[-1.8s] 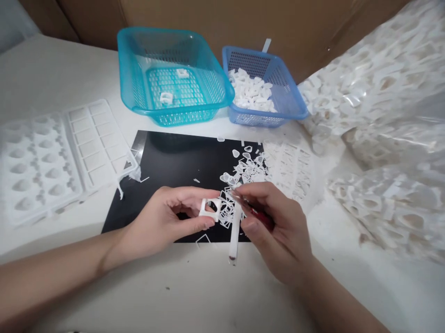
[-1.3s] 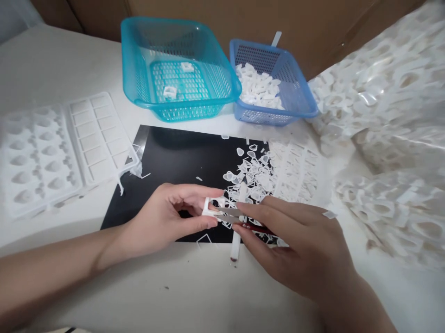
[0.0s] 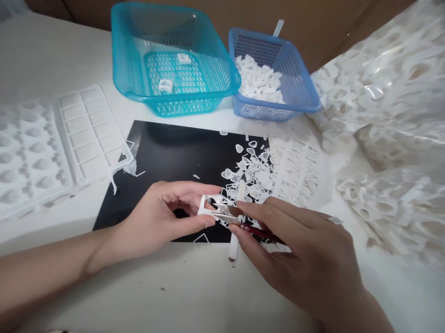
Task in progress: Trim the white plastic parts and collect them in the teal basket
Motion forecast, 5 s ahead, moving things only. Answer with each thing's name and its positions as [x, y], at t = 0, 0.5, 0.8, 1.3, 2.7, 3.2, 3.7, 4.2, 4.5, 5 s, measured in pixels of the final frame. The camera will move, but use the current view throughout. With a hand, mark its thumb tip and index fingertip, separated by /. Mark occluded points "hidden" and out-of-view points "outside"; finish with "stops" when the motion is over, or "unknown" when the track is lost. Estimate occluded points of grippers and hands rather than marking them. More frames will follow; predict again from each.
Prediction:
small white plastic frame part: [209, 205] [210, 206] [209, 205] [209, 206] [207, 215] stops
red-handled thread snips: [243, 221] [244, 222] [241, 222] [243, 222] [259, 216] [244, 227] [245, 230] [241, 228] [240, 230] [236, 229]
left hand: [212, 221]/[223, 192] [212, 220]/[222, 194] [212, 220]/[223, 191] [211, 224]/[223, 189] [211, 225]/[225, 204] [212, 228]/[228, 209] [212, 231]/[231, 210] [213, 228]/[229, 208] stops
right hand: [242, 220]/[240, 213] [242, 218]/[241, 216] [237, 219]/[236, 212] [235, 218]/[237, 214] [241, 216]/[244, 207] [238, 224]/[240, 217] [239, 227]/[242, 226] [238, 229]/[240, 230] [242, 228]/[243, 236] [235, 228]/[235, 229]

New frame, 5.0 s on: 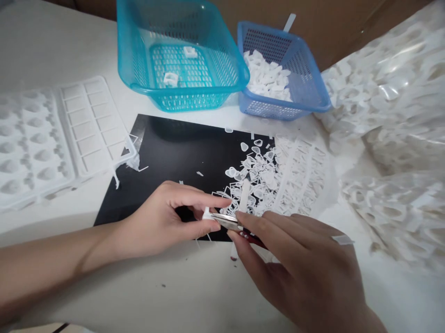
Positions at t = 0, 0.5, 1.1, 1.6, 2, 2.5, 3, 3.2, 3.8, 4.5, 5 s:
small white plastic frame part: [210, 215] [209, 215] [209, 215] [210, 216] [210, 216] [211, 214] [210, 213] [210, 213] [209, 213] [210, 202] [223, 212]
red-handled thread snips: [241, 228] [237, 229] [239, 229] [241, 230] [243, 230] [254, 229] [251, 228] [252, 228] [248, 229] [279, 189] [297, 209]
left hand: [216, 225]/[233, 206] [218, 226]/[232, 206] [218, 227]/[232, 205] [216, 227]/[233, 206] [217, 227]/[233, 208] [214, 224]/[230, 202] [214, 222]/[230, 202] [215, 222]/[230, 201] [215, 222]/[230, 202] [213, 211]/[225, 188] [214, 211]/[218, 203]
right hand: [240, 228]/[240, 228] [233, 227]/[235, 229] [235, 224]/[239, 229] [237, 225]/[237, 227] [238, 227]/[237, 227] [248, 224]/[247, 224] [244, 225]/[243, 225] [245, 226]/[243, 224] [244, 225]/[244, 229] [256, 210]/[274, 223] [235, 213]/[276, 223]

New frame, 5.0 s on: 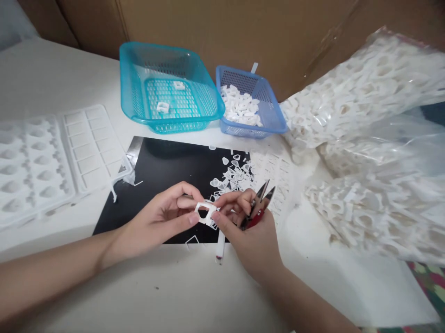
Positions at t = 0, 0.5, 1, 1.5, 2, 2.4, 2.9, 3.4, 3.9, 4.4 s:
small white plastic frame part: [207, 214] [204, 217] [206, 221] [206, 221] [204, 214] [206, 219] [206, 220] stops
red-handled thread snips: [258, 206] [251, 204] [245, 201] [241, 205] [247, 201] [246, 202] [246, 202] [244, 202] stops
left hand: [200, 214]/[203, 207] [203, 213]/[196, 211] [201, 222]/[208, 211] [205, 221]/[216, 208] [203, 220]/[211, 204] [203, 225]/[213, 209] [203, 226]/[214, 206] [201, 234]/[211, 212] [201, 237]/[210, 207] [201, 242]/[211, 210]
right hand: [216, 214]/[245, 218] [209, 214]/[238, 214] [214, 210]/[238, 209] [213, 207]/[237, 212] [214, 211]/[239, 211] [214, 216]/[240, 213] [214, 212]/[240, 213] [212, 221]/[239, 213] stops

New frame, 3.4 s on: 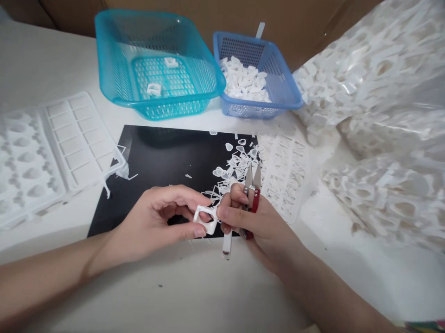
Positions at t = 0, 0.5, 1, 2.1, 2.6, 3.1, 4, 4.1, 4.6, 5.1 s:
red-handled thread snips: [252, 193] [251, 194] [250, 194] [263, 193] [255, 191] [253, 191] [254, 192] [258, 196] [265, 201] [274, 210]
left hand: [203, 230]/[212, 207] [203, 234]/[211, 201] [202, 240]/[212, 204] [201, 222]/[211, 191] [201, 228]/[211, 228] [204, 227]/[217, 215] [201, 227]/[215, 187] [201, 228]/[214, 188] [202, 227]/[214, 190] [205, 227]/[218, 193]
right hand: [213, 218]/[246, 206] [214, 216]/[244, 207] [214, 212]/[243, 207] [212, 209]/[249, 208] [206, 196]/[239, 204] [207, 199]/[241, 206] [211, 206]/[244, 210] [212, 209]/[246, 212] [212, 221]/[251, 214] [217, 213]/[257, 222]

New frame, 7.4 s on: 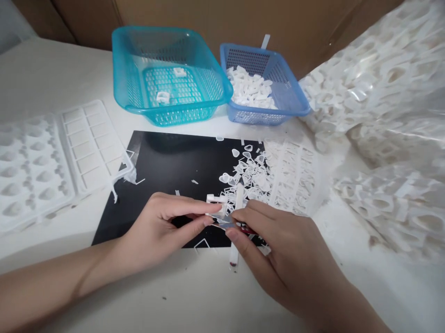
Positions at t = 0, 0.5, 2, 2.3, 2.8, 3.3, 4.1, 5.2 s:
right hand: [233, 227]/[232, 231] [232, 222]/[231, 230] [229, 220]/[230, 225] stops

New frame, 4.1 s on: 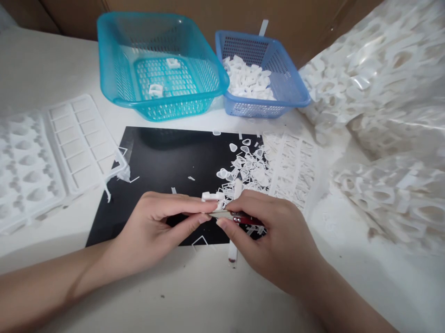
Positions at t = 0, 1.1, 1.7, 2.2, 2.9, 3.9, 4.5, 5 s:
small white plastic frame part: [213, 201] [213, 199] [214, 200] [213, 209] [214, 220] [213, 220] [214, 210] [210, 215]
red-handled thread snips: [238, 218] [238, 217] [238, 218] [247, 223] [243, 220] [236, 214] [273, 196] [247, 230]
left hand: [202, 216]/[220, 206] [202, 216]/[221, 205] [203, 217]/[222, 208] [207, 220]/[224, 195] [212, 229]/[230, 216] [207, 225]/[228, 214] [201, 218]/[214, 206] [204, 223]/[221, 210]
right hand: [224, 217]/[226, 223] [225, 215]/[229, 222] [223, 218]/[225, 226] [222, 220]/[221, 223] [214, 228]/[218, 234] [214, 226]/[224, 233] [240, 196]/[244, 213] [220, 225]/[213, 227]

